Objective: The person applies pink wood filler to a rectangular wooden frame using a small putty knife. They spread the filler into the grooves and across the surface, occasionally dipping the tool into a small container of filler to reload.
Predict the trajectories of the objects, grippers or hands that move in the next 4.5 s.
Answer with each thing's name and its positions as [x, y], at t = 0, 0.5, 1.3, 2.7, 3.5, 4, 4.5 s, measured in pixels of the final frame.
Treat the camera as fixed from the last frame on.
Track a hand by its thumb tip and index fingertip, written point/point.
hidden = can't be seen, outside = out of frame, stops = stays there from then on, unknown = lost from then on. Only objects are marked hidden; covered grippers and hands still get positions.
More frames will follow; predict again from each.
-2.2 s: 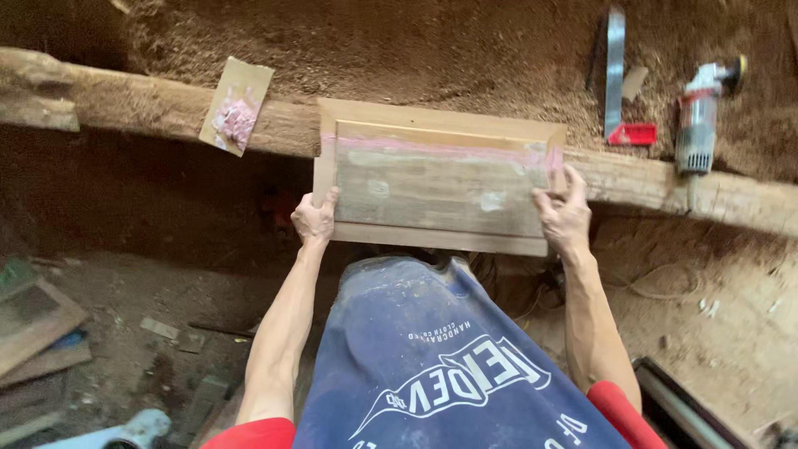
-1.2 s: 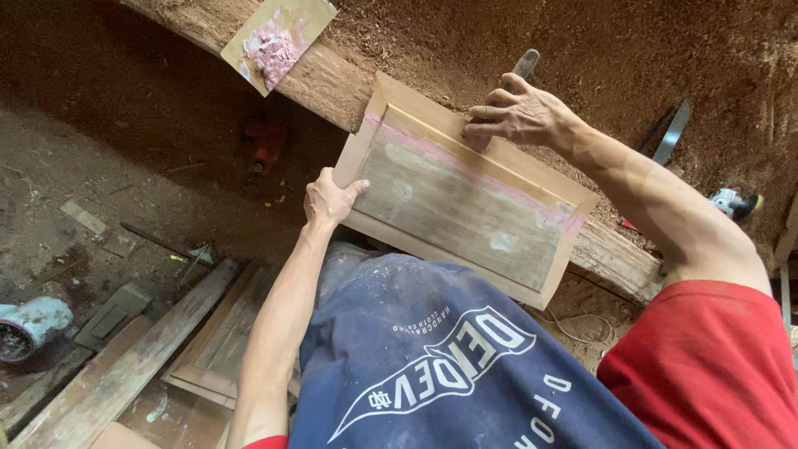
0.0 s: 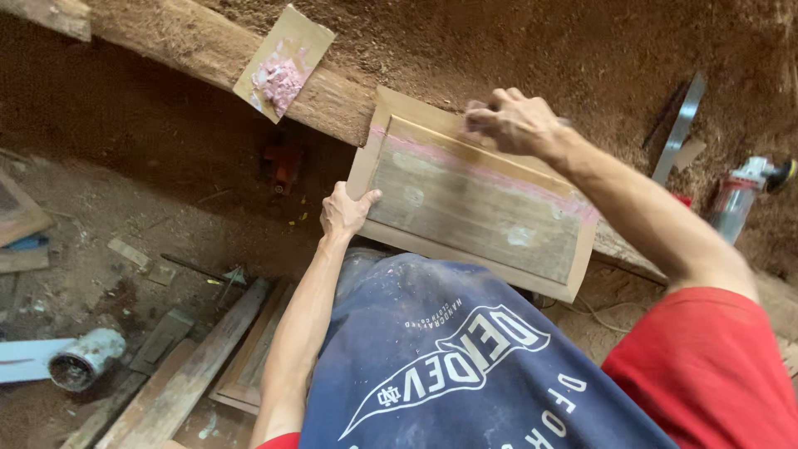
rectangular wooden framed panel: [474, 197] [483, 204] [515, 281] [512, 178] [507, 175] [461, 168] [461, 168]
small putty knife: [511, 125] [595, 217] [654, 394] [639, 231] [531, 270] [334, 97] [316, 40]
left hand: [381, 193]/[350, 187] [378, 189]/[355, 187] [354, 262]/[349, 249] [438, 64]/[390, 78] [321, 116]/[319, 126] [256, 92]/[256, 100] [252, 90]/[255, 100]
right hand: [486, 130]/[469, 116] [572, 219]/[604, 209] [648, 369]/[649, 370] [638, 208]/[638, 223] [522, 228]/[546, 219] [348, 106]/[328, 96] [318, 57]/[301, 66]

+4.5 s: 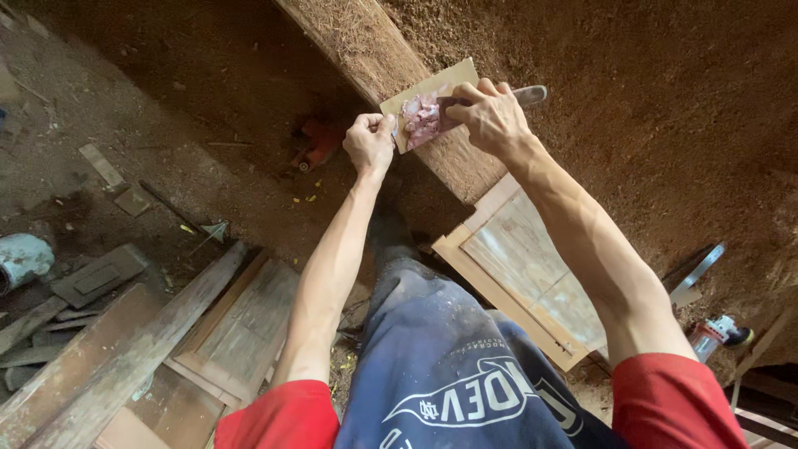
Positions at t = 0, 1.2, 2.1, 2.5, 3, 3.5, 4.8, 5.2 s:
rectangular wooden framed panel: [539, 268] [589, 282] [586, 283] [581, 283] [581, 279] [580, 280] [573, 279] [574, 277]
small putty knife: [480, 105] [610, 283] [598, 288] [603, 289] [587, 294] [575, 299] [556, 320] [563, 326]
left hand: [389, 114]/[384, 121] [484, 215]/[468, 212] stops
right hand: [474, 120]/[451, 118] [601, 284]/[602, 267] [579, 306]/[595, 278] [608, 287]/[607, 274] [583, 315]/[583, 289] [576, 307]/[571, 291] [553, 328]/[555, 316] [560, 346]/[562, 324]

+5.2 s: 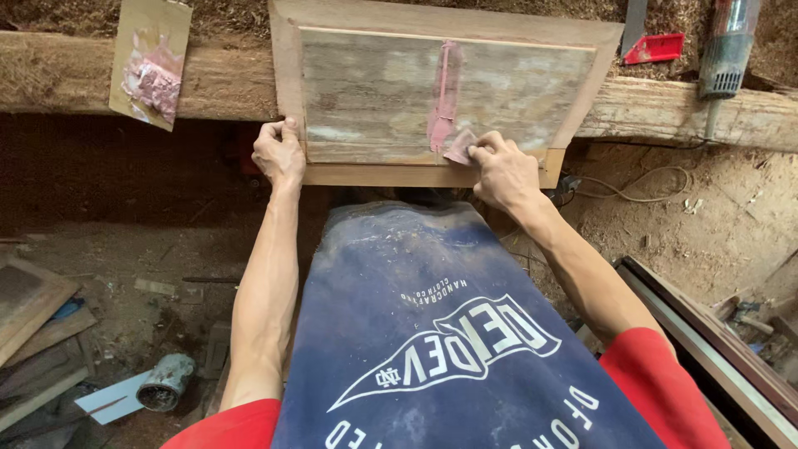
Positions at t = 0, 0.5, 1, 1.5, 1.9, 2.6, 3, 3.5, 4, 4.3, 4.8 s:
small putty knife: [474, 156] [458, 159] [462, 149] [434, 200] [399, 197] [245, 136] [183, 95] [227, 125] [479, 73] [477, 76] [454, 98]
left hand: [290, 117]/[288, 128] [288, 115]/[287, 125] [291, 116]/[290, 128] [291, 116]/[293, 130] [292, 119]/[296, 132] [182, 148]/[198, 145] [141, 117]/[157, 119] [154, 125]/[162, 120] [284, 140]/[289, 144] [290, 137]/[293, 141] [291, 134]/[294, 140]
right hand: [486, 180]/[473, 155] [466, 173]/[452, 155] [458, 163]/[460, 138] [425, 203]/[433, 186] [393, 190]/[405, 174] [244, 148]/[231, 126] [193, 103]/[179, 96] [239, 136]/[229, 124] [484, 86]/[476, 68] [482, 95]/[479, 78] [453, 103]/[451, 90]

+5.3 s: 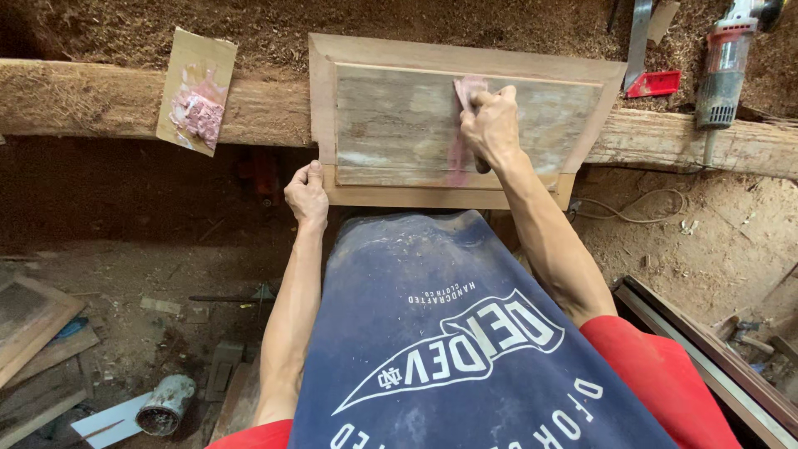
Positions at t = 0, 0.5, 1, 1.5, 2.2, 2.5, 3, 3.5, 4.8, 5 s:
small putty knife: [474, 121] [486, 126] [497, 130] [473, 136] [480, 182] [486, 103] [491, 120] [469, 150] [423, 224] [475, 227]
right hand: [469, 111]/[473, 100] [485, 149]/[483, 122] [502, 143]/[498, 131] [469, 131]/[468, 120] [477, 194]/[476, 179] [497, 114]/[489, 99] [491, 123]/[490, 116] [464, 151]/[459, 139] [423, 208]/[425, 196] [469, 225]/[477, 208]

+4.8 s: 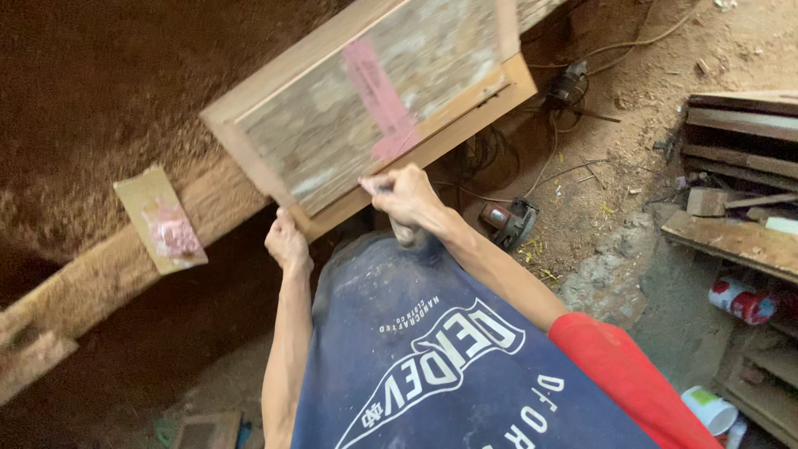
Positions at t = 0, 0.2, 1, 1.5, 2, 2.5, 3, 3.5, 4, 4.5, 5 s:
small putty knife: [389, 206] [441, 176] [498, 132] [530, 127] [505, 119] [499, 116] [506, 111] [524, 119] [509, 140] [510, 135] [505, 112]
left hand: [281, 207]/[299, 224] [279, 208]/[300, 216] [285, 213]/[301, 212] [287, 212]/[304, 210] [285, 213]/[305, 214] [285, 211]/[306, 214] [284, 211]/[305, 212] [285, 210]/[305, 211] [287, 211]/[306, 211] [285, 211]/[306, 214] [285, 214]/[307, 218]
right hand: [378, 193]/[375, 181] [432, 178]/[433, 157] [492, 151]/[509, 122] [519, 120]/[523, 100] [502, 133]/[506, 104] [497, 134]/[499, 105] [501, 124]/[507, 96] [517, 132]/[530, 106] [502, 152]/[516, 127] [505, 143]/[504, 123] [501, 127]/[504, 101]

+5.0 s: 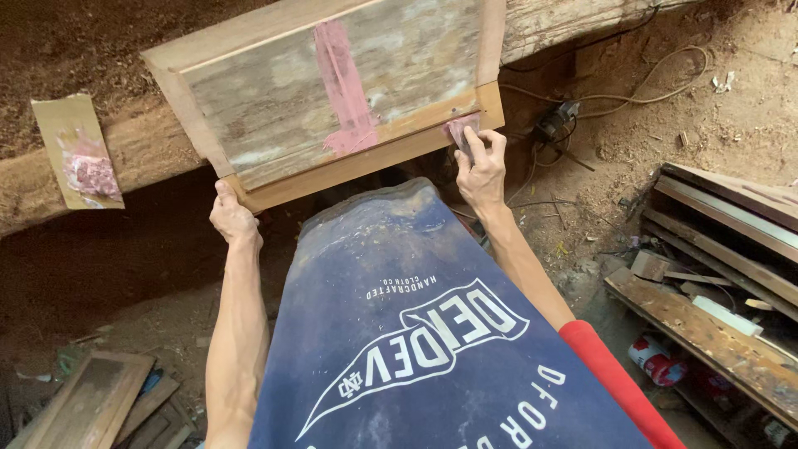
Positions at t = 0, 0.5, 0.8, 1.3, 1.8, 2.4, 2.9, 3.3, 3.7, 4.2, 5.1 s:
small putty knife: [466, 140] [470, 142] [465, 139] [463, 139] [471, 143] [476, 149] [471, 161] [471, 159] [488, 170] [480, 145] [466, 140]
right hand: [459, 154]/[467, 129] [466, 158]/[470, 137] [457, 152]/[466, 128] [454, 154]/[462, 128] [465, 159]/[471, 137] [468, 162]/[474, 144] [468, 172]/[472, 157] [457, 165]/[477, 152] [479, 167]/[496, 153] [472, 162]/[474, 143] [459, 156]/[458, 138]

